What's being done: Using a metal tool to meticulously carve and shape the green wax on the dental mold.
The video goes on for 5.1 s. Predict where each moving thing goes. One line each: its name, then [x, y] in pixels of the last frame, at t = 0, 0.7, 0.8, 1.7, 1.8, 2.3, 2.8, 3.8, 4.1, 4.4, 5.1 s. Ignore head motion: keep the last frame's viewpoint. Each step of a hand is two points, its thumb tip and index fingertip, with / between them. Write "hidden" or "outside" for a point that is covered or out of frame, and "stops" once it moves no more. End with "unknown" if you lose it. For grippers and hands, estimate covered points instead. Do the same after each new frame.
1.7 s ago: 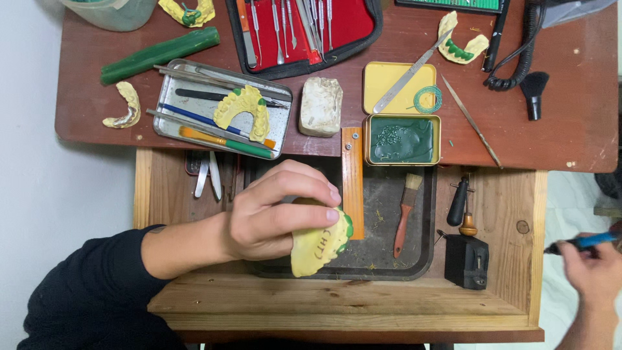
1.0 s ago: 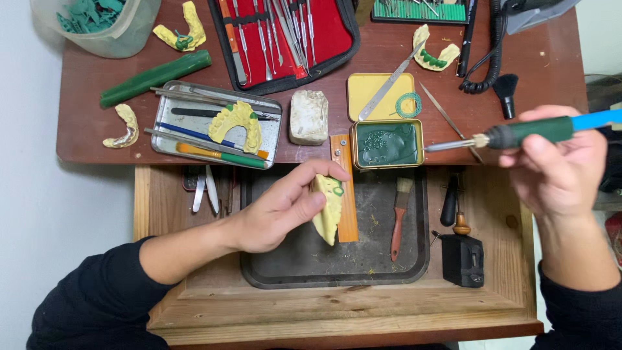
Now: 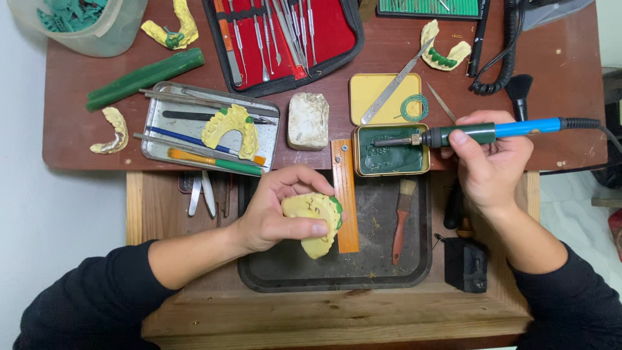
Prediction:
yellow dental mold with green wax: [315, 222] [333, 219] [333, 219] [332, 217] [331, 219] [327, 226] [327, 234] stops
blue and green soldering iron: [470, 135] [472, 134] [472, 134] [483, 132] [490, 138] [471, 177] [464, 187] stops
left hand: [325, 231]/[329, 195] [338, 225]/[340, 195] [336, 228]/[339, 195] [334, 227]/[344, 194] [334, 229]/[342, 195] [328, 231]/[340, 196] [324, 240]/[334, 199] [324, 238]/[332, 206] stops
right hand: [453, 131]/[465, 123] [453, 131]/[466, 122] [453, 130]/[465, 124] [467, 129]/[474, 124] [480, 139]/[478, 125] [464, 194]/[455, 163] [457, 208]/[451, 177] stops

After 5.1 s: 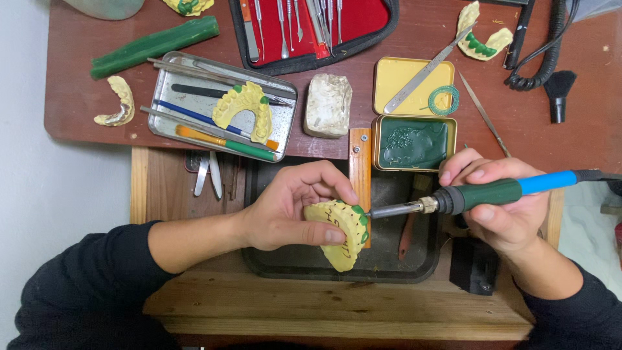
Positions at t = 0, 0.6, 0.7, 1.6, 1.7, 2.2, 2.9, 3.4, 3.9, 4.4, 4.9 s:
yellow dental mold with green wax: [339, 230] [338, 212] [338, 206] [343, 193] [343, 193] [341, 191] stops
blue and green soldering iron: [490, 192] [537, 157] [530, 149] [507, 141] [506, 141] [505, 140] [507, 141] [500, 171] [486, 181] stops
left hand: [340, 238]/[350, 203] [345, 238]/[341, 191] [346, 232]/[345, 187] [352, 222]/[343, 175] [352, 224]/[345, 176] [351, 215]/[341, 174] [351, 217]/[335, 177] [350, 219]/[332, 181] [351, 218]/[334, 180] stops
right hand: [480, 215]/[476, 180] [526, 163]/[525, 142] [518, 152]/[520, 137] [489, 135]/[502, 127] [488, 134]/[501, 127] [487, 133]/[501, 126] [488, 133]/[502, 127] [490, 189]/[490, 156] [471, 201]/[471, 170] stops

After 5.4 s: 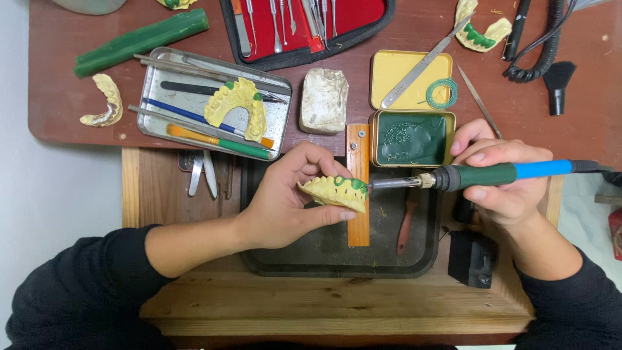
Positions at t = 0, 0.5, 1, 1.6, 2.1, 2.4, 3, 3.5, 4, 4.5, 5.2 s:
blue and green soldering iron: [486, 175] [487, 175] [485, 175] [485, 177] [486, 175] [487, 176] [499, 168] [515, 144] [501, 142] stops
left hand: [349, 217]/[334, 177] [351, 216]/[334, 177] [351, 217]/[333, 177] [351, 216]/[333, 177] [351, 216]/[333, 177] [352, 216]/[334, 178] [351, 220]/[335, 179] [340, 193]/[345, 164] [349, 200]/[353, 168] [345, 194]/[353, 169] [346, 204]/[356, 172]
right hand: [471, 197]/[472, 162] [473, 197]/[475, 164] [471, 198]/[473, 163] [470, 200]/[474, 165] [472, 196]/[474, 163] [471, 198]/[474, 164] [488, 188]/[489, 155] [502, 152]/[504, 132] [485, 138]/[497, 131] stops

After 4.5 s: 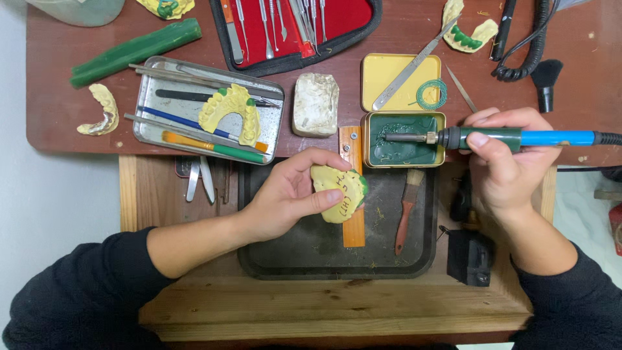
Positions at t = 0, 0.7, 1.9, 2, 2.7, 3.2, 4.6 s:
blue and green soldering iron: [490, 139] [489, 138] [477, 171] [478, 171] [476, 171] [476, 170] [503, 142]
left hand: [338, 195]/[345, 170] [339, 205]/[348, 173] [339, 229]/[334, 170] [338, 229]/[334, 171] [337, 231]/[335, 170] [338, 231]/[335, 170] [335, 251]/[338, 176]
right hand: [476, 134]/[488, 129] [474, 132]/[487, 128] [464, 189]/[462, 159] [464, 190]/[462, 160] [461, 190]/[462, 158] [463, 189]/[462, 157] [487, 149]/[494, 129]

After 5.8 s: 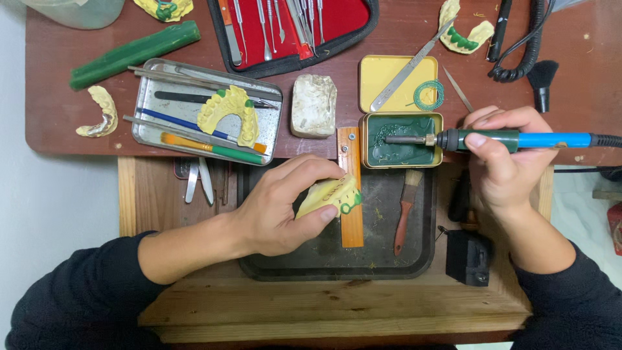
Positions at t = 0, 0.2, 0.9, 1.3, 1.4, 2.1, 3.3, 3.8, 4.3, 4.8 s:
blue and green soldering iron: [488, 140] [490, 141] [480, 175] [475, 177] [475, 177] [474, 177] [474, 175] [474, 175] [475, 174] [500, 151]
left hand: [332, 207]/[341, 179] [332, 206]/[343, 182] [335, 202]/[351, 172] stops
right hand: [472, 133]/[489, 129] [474, 134]/[490, 130] [467, 195]/[468, 163] [462, 197]/[462, 165] [461, 197]/[462, 166] [459, 198]/[462, 166] [460, 196]/[463, 164] [459, 196]/[462, 163] [461, 193]/[465, 162] [485, 153]/[496, 138]

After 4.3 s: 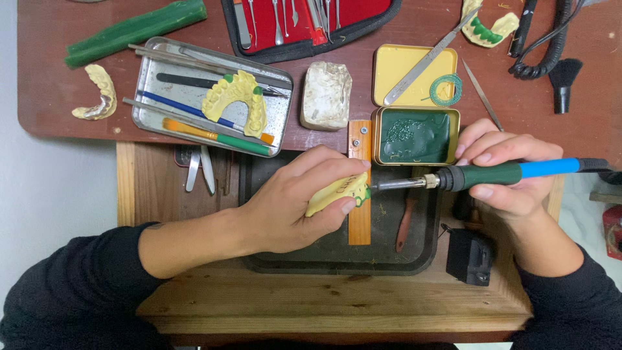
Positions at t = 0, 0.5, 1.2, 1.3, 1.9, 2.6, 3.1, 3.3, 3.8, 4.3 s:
yellow dental mold with green wax: [340, 192] [343, 195] [353, 196] [353, 195] [352, 193] stops
blue and green soldering iron: [491, 175] [519, 151] [512, 145] [510, 145] [514, 146] [501, 174] stops
left hand: [348, 200]/[364, 169] [352, 215]/[366, 167] [362, 232]/[364, 160] [363, 231]/[364, 163] [361, 221]/[369, 164] [355, 212]/[367, 161] stops
right hand: [475, 194]/[481, 162] [503, 153]/[515, 138] [496, 139]/[513, 134] [491, 137]/[508, 133] [496, 140]/[513, 135] [486, 191]/[487, 161] stops

